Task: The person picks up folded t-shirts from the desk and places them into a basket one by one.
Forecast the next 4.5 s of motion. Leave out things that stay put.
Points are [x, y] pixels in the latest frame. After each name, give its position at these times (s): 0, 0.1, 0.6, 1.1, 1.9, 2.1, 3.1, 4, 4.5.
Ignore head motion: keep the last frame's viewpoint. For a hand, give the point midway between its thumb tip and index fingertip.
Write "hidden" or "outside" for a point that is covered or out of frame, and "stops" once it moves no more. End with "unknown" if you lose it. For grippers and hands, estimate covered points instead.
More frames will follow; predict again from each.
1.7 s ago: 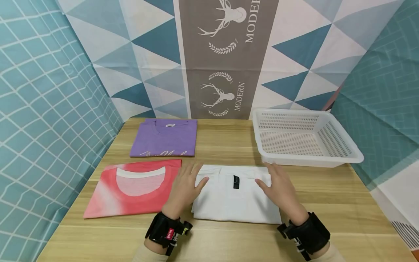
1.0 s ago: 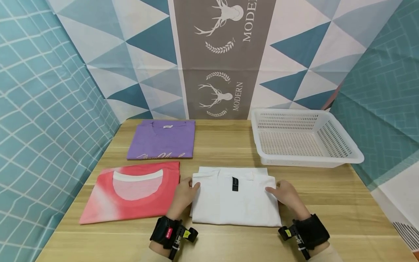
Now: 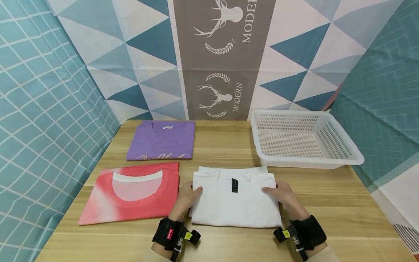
folded white t-shirt: [235, 198] [235, 198] [236, 198] [241, 196] [260, 183] [266, 180] [298, 149] [314, 125] [315, 123]
left hand: [195, 188] [196, 188] [198, 187] [200, 189] [216, 177] [221, 174] [252, 148] [269, 122] [273, 120]
right hand: [263, 190] [263, 189] [263, 189] [271, 188] [295, 177] [302, 173] [338, 140] [353, 113] [355, 116]

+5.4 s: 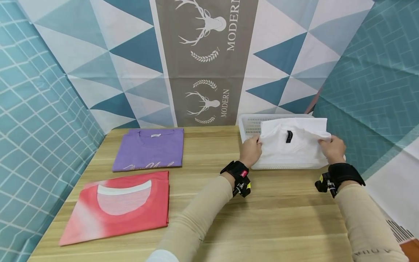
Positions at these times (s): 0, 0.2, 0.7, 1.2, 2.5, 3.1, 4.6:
folded white t-shirt: [292, 143] [293, 144] [293, 144] [287, 146] [280, 147] stops
left hand: [259, 142] [260, 145] [261, 146] [262, 147] [254, 150] [215, 172] [60, 231]
right hand: [324, 138] [325, 140] [323, 143] [321, 144] [300, 145] [228, 171] [158, 214]

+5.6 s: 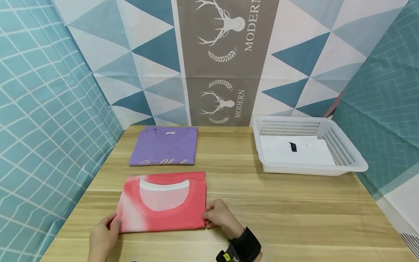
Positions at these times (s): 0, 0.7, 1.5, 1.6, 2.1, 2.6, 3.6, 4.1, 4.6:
folded red and pink t-shirt: [163, 202] [183, 206] [188, 207] [192, 207] [217, 207] [227, 208] stops
left hand: [110, 219] [131, 210] [142, 203] [145, 203] [171, 201] [177, 195] [187, 187] [188, 192] [187, 192]
right hand: [198, 221] [220, 204] [221, 205] [225, 205] [251, 206] [267, 204] [254, 193] [256, 196] [258, 194]

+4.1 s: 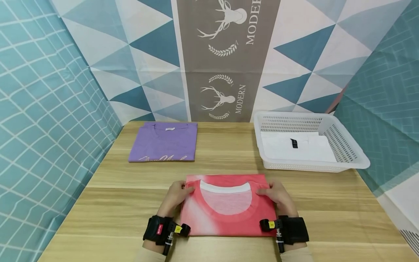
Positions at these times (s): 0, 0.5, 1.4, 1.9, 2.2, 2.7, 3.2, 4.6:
folded red and pink t-shirt: [227, 205] [228, 205] [231, 203] [235, 201] [235, 200] [238, 199] [251, 191] [298, 164]
left hand: [188, 189] [187, 190] [191, 189] [193, 188] [194, 189] [198, 187] [212, 181] [256, 154]
right hand: [256, 193] [258, 191] [265, 193] [270, 193] [270, 194] [273, 191] [286, 187] [341, 159]

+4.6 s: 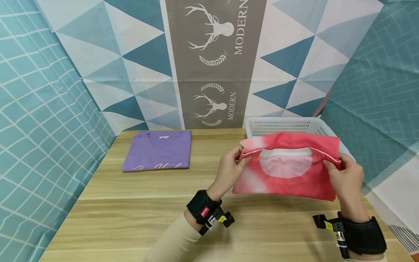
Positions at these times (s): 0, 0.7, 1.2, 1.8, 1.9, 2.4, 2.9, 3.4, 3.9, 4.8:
folded red and pink t-shirt: [288, 165] [299, 151] [305, 137] [308, 131] [307, 131] [303, 142] [302, 145] [299, 145] [293, 147] [290, 148]
left hand: [247, 157] [255, 141] [262, 127] [267, 123] [267, 124] [268, 136] [266, 142] stops
right hand: [328, 158] [343, 140] [349, 123] [350, 117] [348, 119] [341, 135] [338, 141] [329, 144] [325, 145] [320, 146]

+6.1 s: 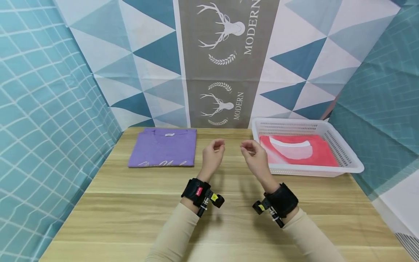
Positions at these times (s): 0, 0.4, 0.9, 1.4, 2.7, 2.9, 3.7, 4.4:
folded purple t-shirt: [164, 148] [164, 148] [164, 148] [164, 148] [165, 147] [165, 147] [169, 155] [174, 169]
left hand: [221, 144] [194, 144] [169, 152] [156, 164] [131, 163] [131, 164] [133, 176] [139, 193]
right hand: [239, 146] [221, 148] [205, 154] [201, 167] [186, 162] [187, 164] [191, 175] [202, 192]

